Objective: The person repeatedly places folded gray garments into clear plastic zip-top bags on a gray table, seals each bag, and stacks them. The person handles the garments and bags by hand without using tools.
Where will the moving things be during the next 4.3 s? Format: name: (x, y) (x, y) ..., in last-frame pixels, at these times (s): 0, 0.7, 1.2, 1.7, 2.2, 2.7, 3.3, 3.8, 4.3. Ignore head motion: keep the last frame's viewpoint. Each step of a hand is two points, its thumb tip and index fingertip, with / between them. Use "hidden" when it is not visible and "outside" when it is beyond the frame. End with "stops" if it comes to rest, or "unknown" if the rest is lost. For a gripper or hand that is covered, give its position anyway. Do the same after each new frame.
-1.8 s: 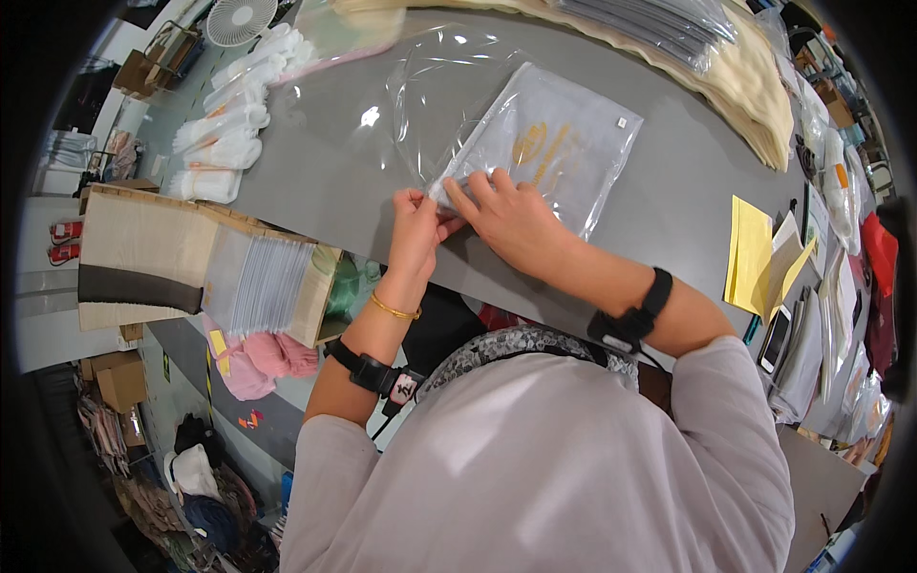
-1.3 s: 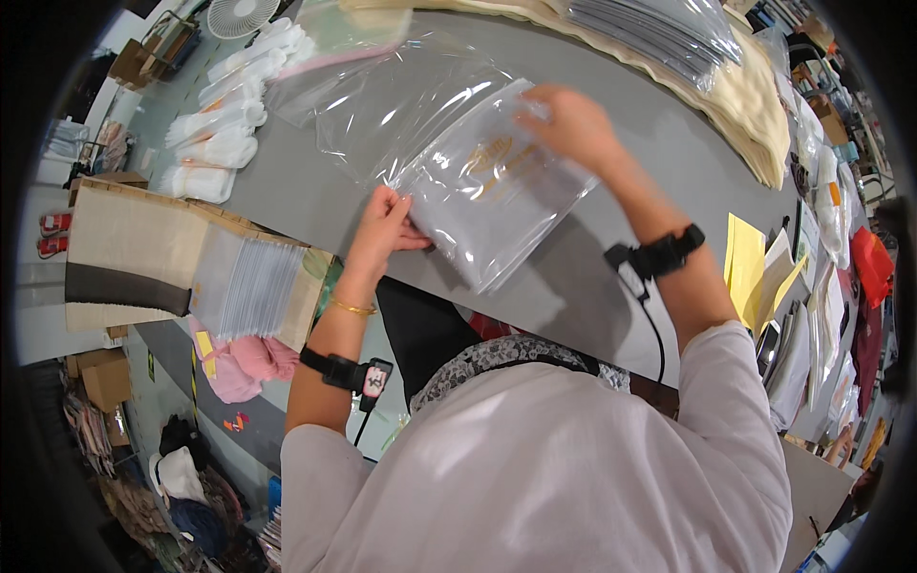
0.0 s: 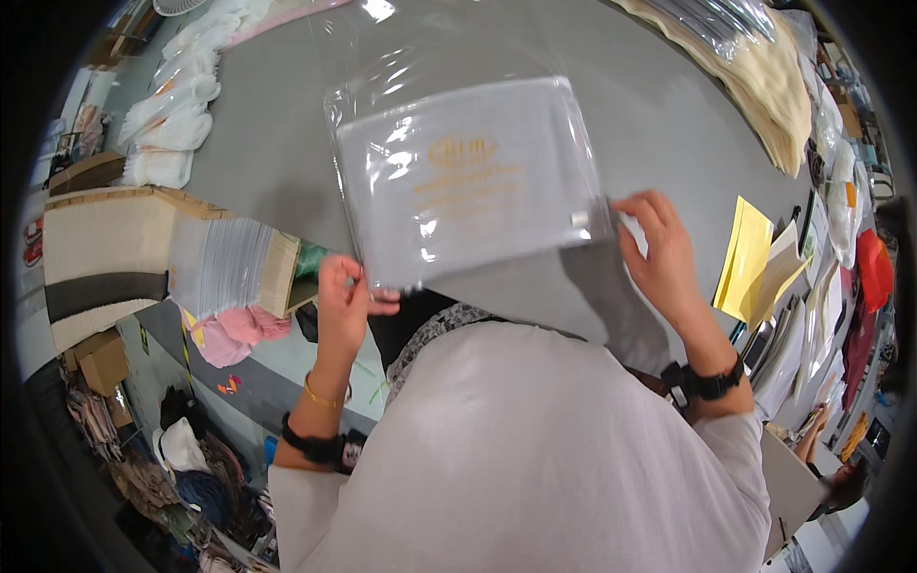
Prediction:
bundle of packaged gray garments: (466, 179) (468, 155) (471, 154) (431, 99) (369, 49) (353, 46) (367, 51) stops
large clear plastic bag: (447, 93) (448, 91) (451, 92) (444, 134) (418, 133) (408, 117) (439, 146) (438, 130) (438, 130)
left hand: (366, 284)/(357, 268) (457, 293)/(459, 268) (498, 297)/(490, 257) (529, 361)/(528, 314) (525, 321)/(532, 293) (530, 321)/(538, 300) (221, 261)/(200, 247) stops
right hand: (618, 239)/(612, 224) (505, 217)/(479, 173) (504, 213)/(464, 175) (480, 137)/(411, 120) (417, 81)/(353, 60) (379, 121)/(334, 102) (621, 240)/(612, 198) (635, 239)/(638, 192) (641, 241)/(643, 197)

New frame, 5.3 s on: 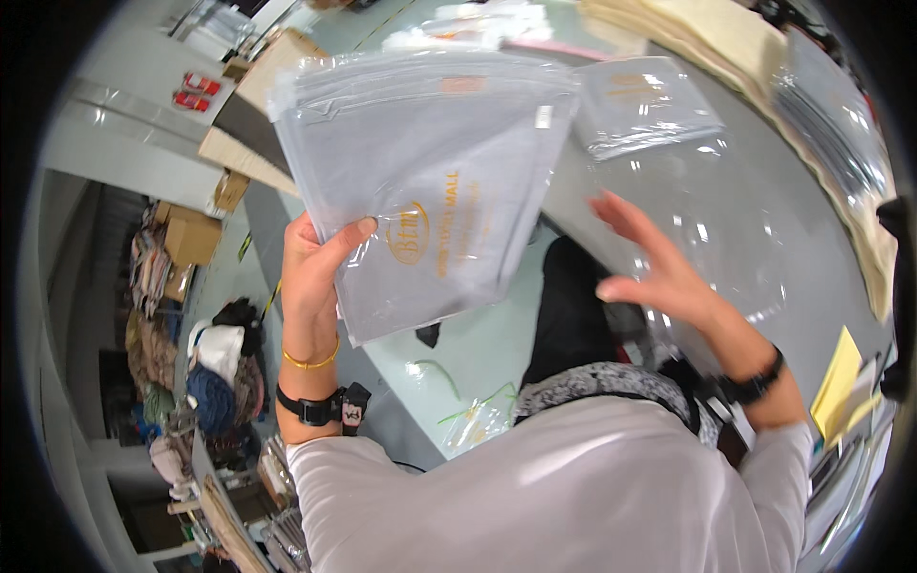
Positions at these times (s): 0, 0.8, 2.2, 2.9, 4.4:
large clear plastic bag: (681, 193) (681, 193) (666, 187) (664, 191) (663, 200)
bundle of packaged gray garments: (423, 193) (776, 395) (740, 368) (747, 340) (722, 306)
left hand: (368, 225)/(367, 204) (731, 338)/(732, 304) (680, 286)/(692, 259) (645, 290)/(641, 287) (603, 269)/(599, 259)
right hand: (603, 297)/(608, 193) (777, 404)/(787, 372) (761, 371)/(749, 357) (770, 347)/(753, 336) (778, 278)/(779, 257)

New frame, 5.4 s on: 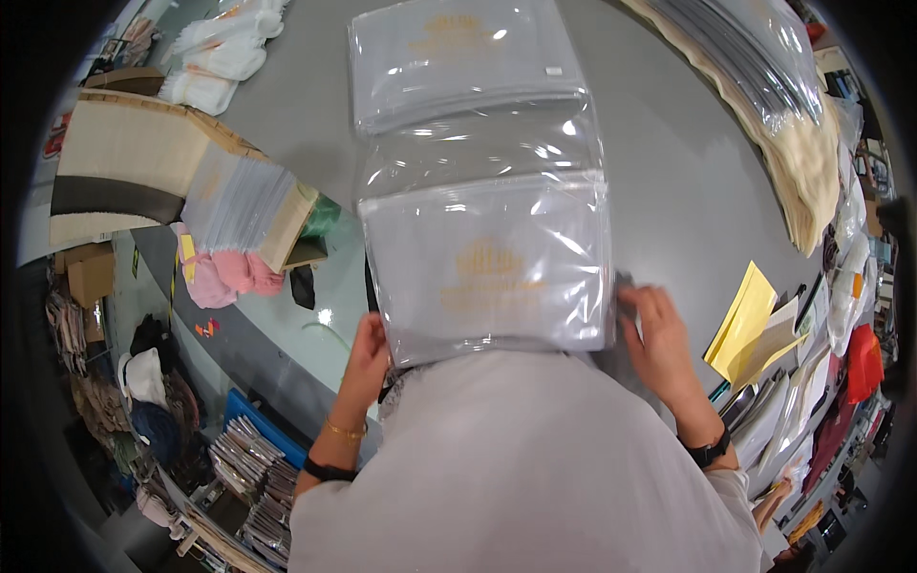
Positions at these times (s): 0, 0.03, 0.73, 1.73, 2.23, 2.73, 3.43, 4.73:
large clear plastic bag: (480, 160) (480, 156) (504, 161) (497, 166) (488, 164) (493, 167) (486, 168) (495, 181)
bundle of packaged gray garments: (487, 268) (490, 263) (513, 199) (494, 127) stops
left hand: (395, 339)/(395, 319) (394, 331)/(393, 311) (386, 279)/(377, 249) (498, 344)/(505, 315) (499, 338)/(511, 312) (495, 340)/(506, 314) (486, 338)/(499, 315) (464, 196)/(493, 159)
right hand: (632, 317)/(628, 303) (622, 321)/(617, 305) (524, 260)/(515, 219) (524, 192)/(504, 148) (466, 246)/(448, 215) (463, 248)/(451, 218) (536, 209)/(553, 166) (621, 369)/(619, 364)

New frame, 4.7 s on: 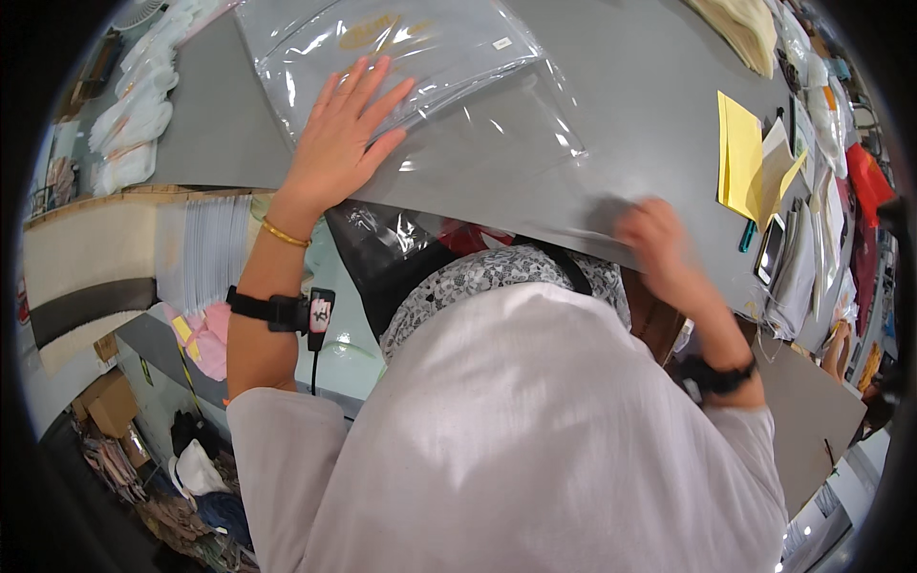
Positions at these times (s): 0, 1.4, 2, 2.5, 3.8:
bundle of packaged gray garments: (272, 20) outside outside hidden hidden
large clear plastic bag: (423, 100) (383, 32) (396, 58) hidden hidden
bundle of packaged gray garments: (394, 57) (408, 83) (401, 108) hidden hidden
left hand: (399, 129)/(412, 81) (340, 148)/(321, 104) (255, 95)/(260, 78) unknown
right hand: (640, 245)/(635, 239) (472, 48)/(472, 2) outside unknown

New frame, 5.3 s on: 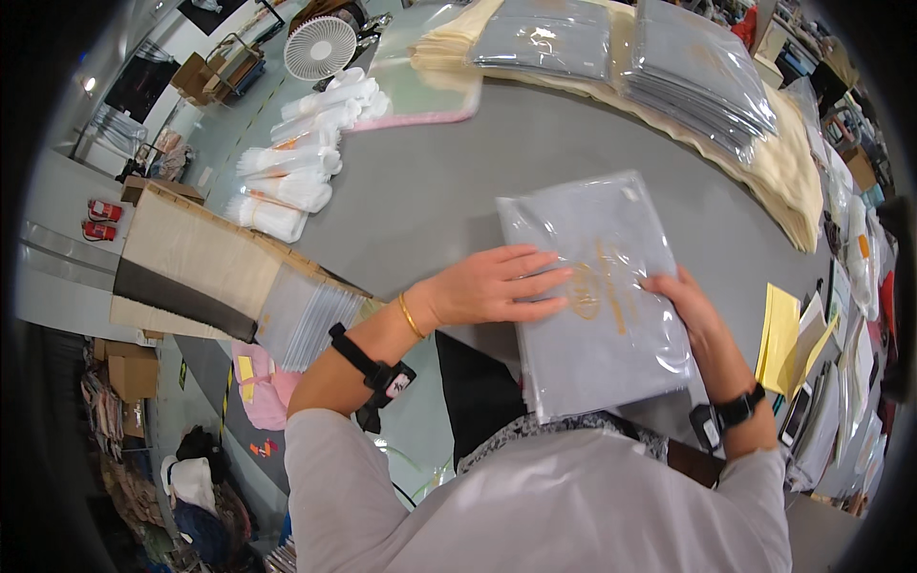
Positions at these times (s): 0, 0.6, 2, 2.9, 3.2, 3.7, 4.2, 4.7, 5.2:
bundle of packaged gray garments: (595, 294) (646, 311) (601, 281) (605, 253) (592, 243) (559, 279) (550, 361) (550, 348) (546, 274)
large clear plastic bag: hidden (423, 95) (467, 192) (475, 183) (451, 186) (476, 196) (524, 238) (535, 275) (527, 231)
left hand: (525, 293)/(542, 289) (383, 118)/(385, 118) (484, 289)/(475, 276) (512, 277)/(502, 272) (491, 279)/(487, 281) (474, 295)/(468, 297) (445, 374)/(435, 342) (456, 427)/(450, 407) (466, 366)/(457, 352)
right hand: (645, 282)/(634, 272) (683, 320)/(680, 307) (643, 293)/(639, 288) (572, 330)/(565, 271) (539, 302)/(515, 266) (623, 210)/(615, 196) (652, 309)/(640, 309) (678, 379)/(668, 372) (578, 348)/(567, 309)

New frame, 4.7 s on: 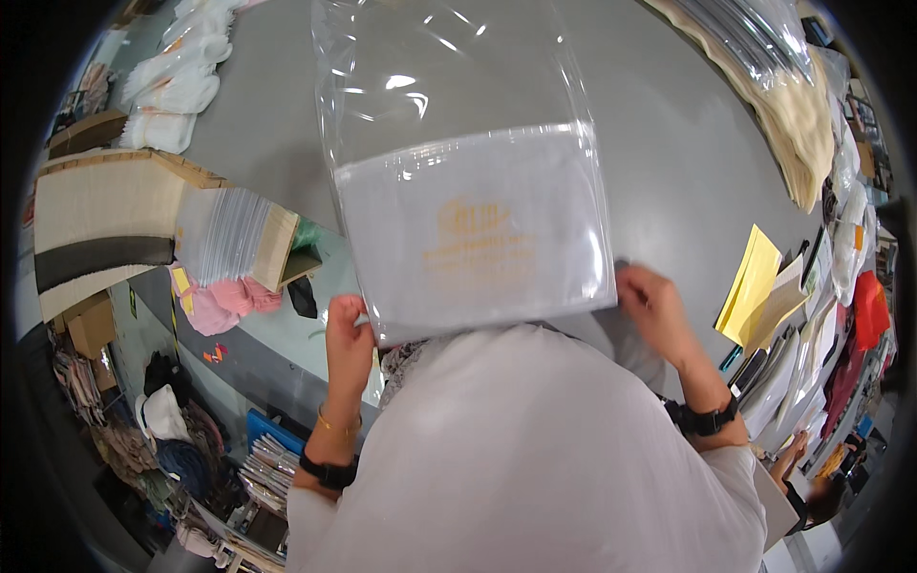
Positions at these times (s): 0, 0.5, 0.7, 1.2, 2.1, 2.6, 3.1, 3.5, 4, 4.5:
bundle of packaged gray garments: (476, 232) (477, 143) (475, 130) (493, 143) outside outside stops
large clear plastic bag: (461, 143) (453, 92) (455, 86) (465, 92) (476, 97) (496, 104) stops
left hand: (371, 324)/(363, 302) (371, 258)/(361, 241) (397, 275)/(390, 259) (511, 306)/(506, 261) (343, 253)/(343, 238) (219, 220)/(209, 213) (228, 216)/(208, 209) stops
right hand: (628, 293)/(618, 282) (507, 239)/(494, 193) (509, 210)/(490, 178) (520, 230)/(497, 183) (484, 98)/(443, 55) (577, 208)/(583, 160) (574, 206)/(581, 152) (583, 207)/(595, 153) (586, 208)/(586, 158) (577, 207)/(581, 156)

